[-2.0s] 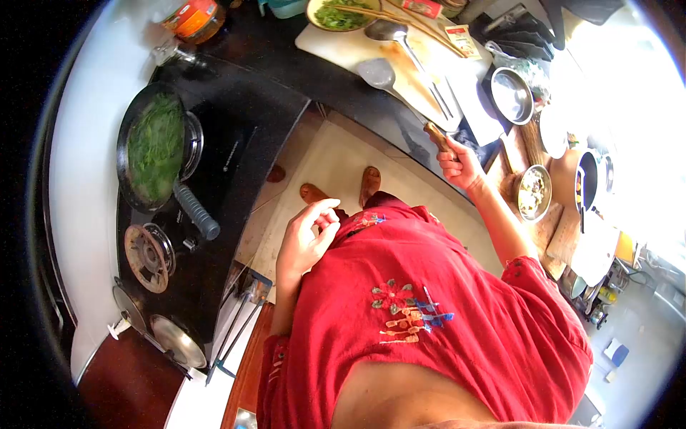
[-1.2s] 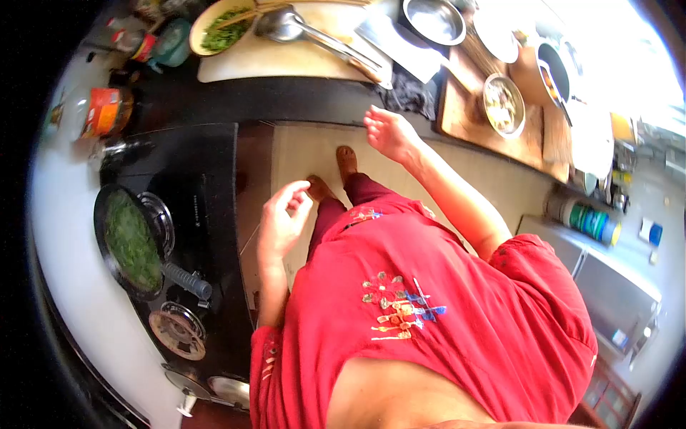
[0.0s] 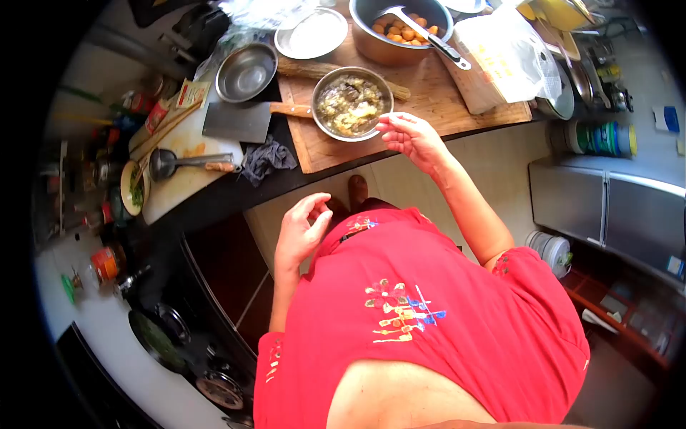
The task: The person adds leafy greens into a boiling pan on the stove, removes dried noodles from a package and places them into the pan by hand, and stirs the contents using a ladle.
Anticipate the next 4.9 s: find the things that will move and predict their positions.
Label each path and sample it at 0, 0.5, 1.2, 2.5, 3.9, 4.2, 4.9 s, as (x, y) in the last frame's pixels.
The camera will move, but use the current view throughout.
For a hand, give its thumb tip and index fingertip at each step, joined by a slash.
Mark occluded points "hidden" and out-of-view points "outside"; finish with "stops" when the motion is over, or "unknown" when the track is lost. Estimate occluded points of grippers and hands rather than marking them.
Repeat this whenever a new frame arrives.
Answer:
left hand: (328, 214)/(327, 198) (339, 218)/(339, 205) (538, 110)/(547, 83) (534, 97)/(544, 80) (533, 107)/(529, 95) (534, 109)/(531, 92) (539, 112)/(540, 96)
right hand: (393, 119)/(383, 119) (535, 57)/(530, 54) (500, 65)/(503, 57) (500, 58)/(498, 57) (497, 42)/(492, 48) (497, 40)/(491, 46) (496, 39)/(490, 43)

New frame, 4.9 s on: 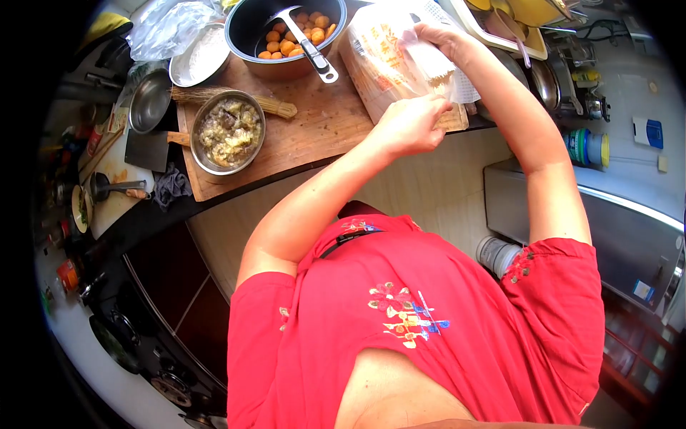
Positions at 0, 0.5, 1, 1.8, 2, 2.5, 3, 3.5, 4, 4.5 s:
bundle of dried noodles: (431, 58) (431, 67) (432, 59) (445, 58) (451, 63) (466, 109) (477, 105) (298, 127) (133, 351) (119, 380)
left hand: (440, 130)/(447, 106) (448, 137)/(453, 121) (446, 139)/(441, 127) (438, 152)/(447, 143) (433, 139)/(441, 138) (434, 77)/(457, 89) (502, 141)/(478, 110) (354, 190)/(292, 128) (162, 366)/(137, 343) (126, 385)/(121, 373)
right hand: (405, 32)/(397, 37) (403, 33)/(401, 40) (406, 32)/(398, 40) (415, 34)/(415, 39) (419, 41)/(416, 45) (442, 78)/(434, 84) (470, 110)/(463, 101) (296, 147)/(292, 141) (141, 356)/(141, 353) (123, 383)/(123, 379)

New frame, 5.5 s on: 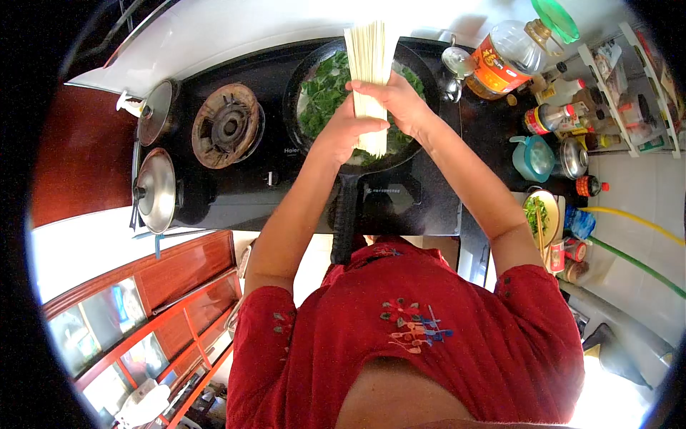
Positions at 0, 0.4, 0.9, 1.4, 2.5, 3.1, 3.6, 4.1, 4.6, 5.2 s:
bundle of dried noodles: (371, 86) (367, 92) (367, 97) (348, 93) (346, 94) (342, 95) (339, 93) (333, 91) stops
left hand: (385, 121)/(378, 91) (378, 127)/(378, 101) (371, 116)/(377, 116) (369, 128)/(365, 118) (359, 123)/(354, 111) (352, 123)/(351, 107) (350, 123)/(348, 102) (343, 123)/(338, 104) (348, 126)/(342, 106) (346, 125)/(347, 102)
right hand: (357, 83)/(355, 75) (365, 56)/(349, 66) (352, 73)/(346, 68) (361, 60)/(355, 69) (356, 60)/(352, 62) (355, 63)/(352, 60) (354, 56)/(343, 51) (369, 50)/(351, 50) (352, 47)/(343, 50) (369, 35)/(368, 51)

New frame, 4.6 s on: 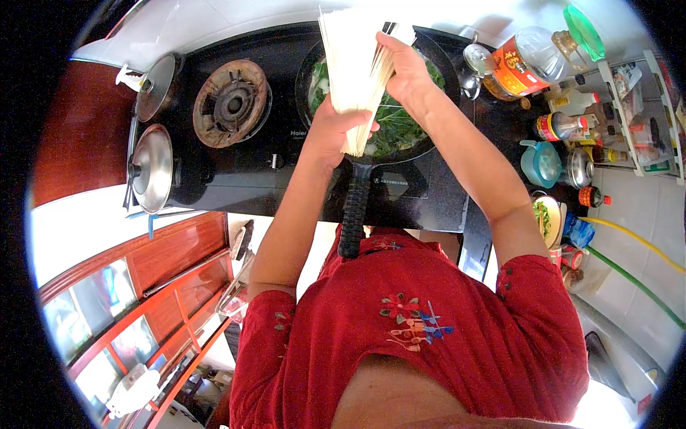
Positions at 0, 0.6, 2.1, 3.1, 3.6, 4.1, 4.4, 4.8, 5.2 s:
bundle of dried noodles: (357, 77) (355, 75) (340, 86) (338, 80) (346, 70) (346, 68) (345, 63) (337, 58) (316, 60)
left hand: (370, 115)/(364, 93) (370, 114)/(371, 89) (361, 121)/(363, 96) (354, 119)/(360, 87) (360, 109)/(365, 79) (359, 106)/(363, 79) (358, 95)/(365, 81) (359, 92)/(363, 74) (340, 82)/(339, 76)
right hand: (380, 32)/(370, 34) (400, 22)/(397, 38) (396, 13)/(396, 30) (376, 41)/(387, 45) (381, 48)/(381, 51) (375, 41)/(361, 48) (378, 43)/(346, 62) (367, 53)/(358, 57) (370, 48)/(361, 54)

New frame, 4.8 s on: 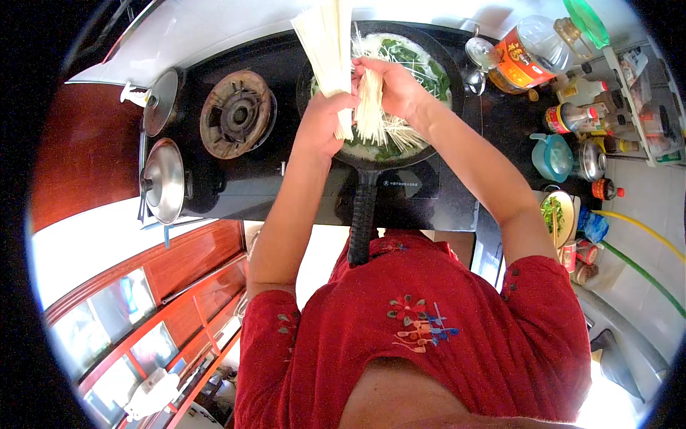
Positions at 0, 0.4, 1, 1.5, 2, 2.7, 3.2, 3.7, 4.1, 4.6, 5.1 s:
bundle of dried noodles: (332, 66) (311, 70) (306, 30) (328, 30) (328, 36) (296, 43) (300, 43) (329, 33) (348, 45) (349, 61) (368, 82)
left hand: (356, 100)/(361, 80) (337, 90)/(336, 83) (326, 33)/(328, 30) (345, 40)/(347, 35) (339, 59)/(345, 52) (313, 53)/(318, 51) (316, 56)/(316, 57) (342, 66)/(344, 60) (351, 80)/(357, 65) (353, 87)/(362, 75) (371, 112)/(391, 95)
right hand: (363, 58)/(354, 62) (366, 52)/(357, 59) (334, 70)/(339, 76) (354, 56)/(355, 67) (380, 17)/(371, 25) (373, 5)/(367, 7) outside (383, 63)/(392, 60) (387, 36)/(387, 41) (374, 30)/(365, 31) (396, 12)/(367, 18)

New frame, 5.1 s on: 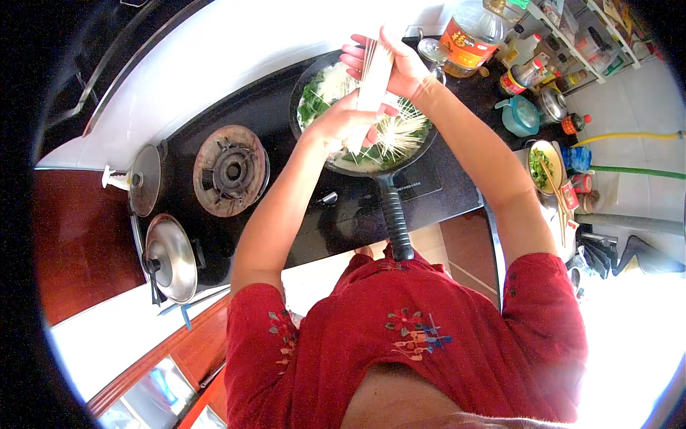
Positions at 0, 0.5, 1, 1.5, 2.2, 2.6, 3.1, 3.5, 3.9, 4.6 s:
bundle of dried noodles: (371, 91) (372, 91) (369, 88) (371, 90) (365, 87) (390, 67) (390, 65) (396, 68) (390, 62) (406, 66)
left hand: (383, 113)/(390, 98) (381, 75)/(387, 89) (379, 80)/(380, 94) (372, 82)/(379, 96) (368, 87)/(374, 100) (343, 72)/(335, 78) (341, 61)/(339, 50) (339, 72)/(338, 74) (336, 100)/(335, 75) (336, 92)/(332, 93)
right hand: (380, 29)/(353, 40) (367, 27)/(373, 41) (362, 30)/(370, 44) (356, 38)/(365, 53) (351, 36)/(353, 55) (370, 57)/(373, 67) (372, 59)/(376, 54) (380, 68)/(383, 65) (375, 62)/(382, 57) (390, 67)/(393, 63)

